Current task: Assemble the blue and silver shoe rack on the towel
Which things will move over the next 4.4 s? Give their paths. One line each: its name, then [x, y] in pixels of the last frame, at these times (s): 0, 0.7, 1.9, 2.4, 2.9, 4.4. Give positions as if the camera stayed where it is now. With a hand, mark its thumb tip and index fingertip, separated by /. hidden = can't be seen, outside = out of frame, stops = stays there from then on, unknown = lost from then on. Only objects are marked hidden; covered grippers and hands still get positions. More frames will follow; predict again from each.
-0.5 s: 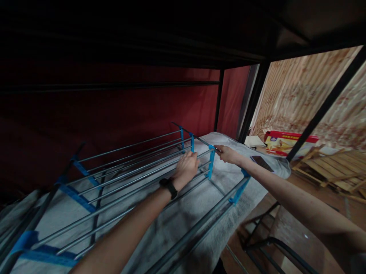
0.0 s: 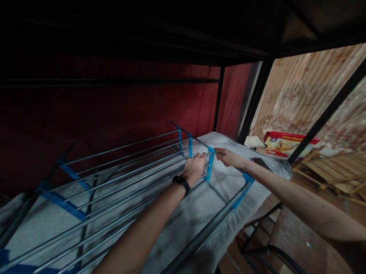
blue and silver shoe rack: [146, 194] [147, 194] [146, 201] [142, 213] [142, 222] [139, 210]
left hand: [200, 160]/[205, 158] [201, 161]/[206, 158] [203, 163]/[205, 160] [112, 175]/[115, 161] outside/[8, 271] [33, 273]/[44, 266]
right hand: [215, 158]/[210, 155] [216, 157]/[210, 153] [216, 157]/[211, 156] [205, 173]/[198, 165] [151, 199]/[147, 191] [220, 205]/[219, 201]

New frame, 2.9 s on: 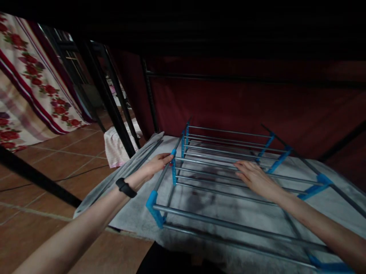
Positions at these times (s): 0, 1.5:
blue and silver shoe rack: [229, 183] [219, 175]
left hand: [176, 156]/[175, 158] [177, 165]/[176, 166]
right hand: [237, 174]/[232, 167] [298, 237]/[297, 233]

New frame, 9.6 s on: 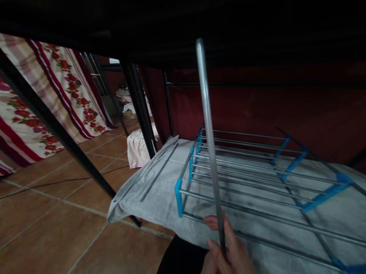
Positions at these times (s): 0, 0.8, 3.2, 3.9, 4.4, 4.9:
blue and silver shoe rack: [243, 179] [245, 183] hidden [233, 177] [242, 175] [239, 175]
silver metal rod: [212, 152] [262, 242] [237, 210] [232, 208] [235, 208] [230, 213]
right hand: [212, 243]/[215, 210] [266, 248]/[266, 251] outside outside [256, 228]/[251, 215] [230, 220]/[224, 209]

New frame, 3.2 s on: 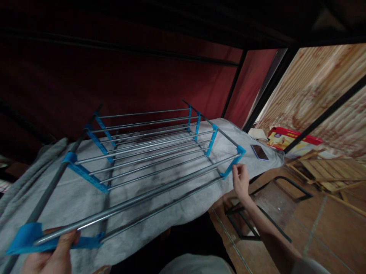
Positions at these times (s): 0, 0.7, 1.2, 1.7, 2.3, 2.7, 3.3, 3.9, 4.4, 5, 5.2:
blue and silver shoe rack: hidden [157, 162] [155, 160] [151, 162] [155, 162] [151, 170] [152, 171] [154, 170] [153, 170] [152, 169] [156, 171]
silver metal rod: [166, 190] [164, 190] [162, 192] [156, 201] [162, 199] [166, 195] [171, 193] [172, 192] [171, 193] stops
right hand: [231, 167]/[231, 167] [229, 165]/[229, 166] [181, 195]/[176, 187] [159, 207]/[151, 201] [160, 204]/[150, 200] [163, 202]/[154, 200] [164, 201]/[153, 198] [164, 201]/[154, 197] [164, 201]/[153, 199] [164, 201]/[153, 199] [162, 203]/[152, 201]

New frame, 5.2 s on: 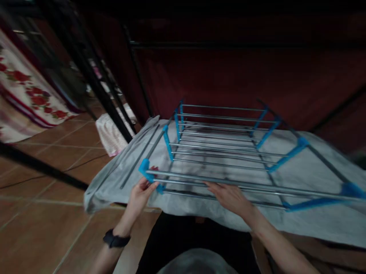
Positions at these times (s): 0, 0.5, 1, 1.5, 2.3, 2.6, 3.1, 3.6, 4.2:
blue and silver shoe rack: [220, 160] [226, 150] [226, 150] [226, 150] [224, 148] [223, 148] [221, 149] [221, 150] [218, 150]
silver metal rod: [223, 187] [209, 185] [209, 184] [209, 181] stops
left hand: [161, 181]/[158, 172] [195, 190]/[208, 180] [215, 182]/[221, 178] [216, 185]/[216, 185] [215, 185]/[214, 183] [212, 185]/[214, 181] [212, 185]/[217, 181] stops
right hand: [213, 190]/[204, 183] [207, 186]/[207, 184] [209, 186]/[209, 185] [277, 200]/[272, 190] [365, 194]/[325, 191] outside/[322, 190] outside/[321, 191] outside/[320, 190] [362, 194]/[319, 190]

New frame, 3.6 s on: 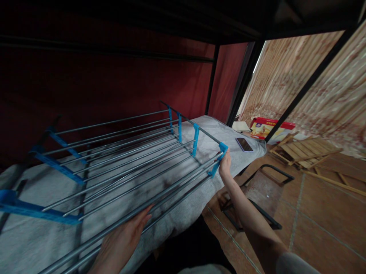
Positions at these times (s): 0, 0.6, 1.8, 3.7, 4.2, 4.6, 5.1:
blue and silver shoe rack: [139, 172] [138, 173] [140, 176] [144, 177] [139, 172] [143, 168] [143, 161]
left hand: [145, 218]/[151, 207] [146, 217]/[152, 206] [135, 236]/[144, 215] [54, 246]/[58, 246] unknown
right hand: [230, 149]/[218, 157] [229, 149]/[217, 157] [224, 159]/[217, 163] unknown

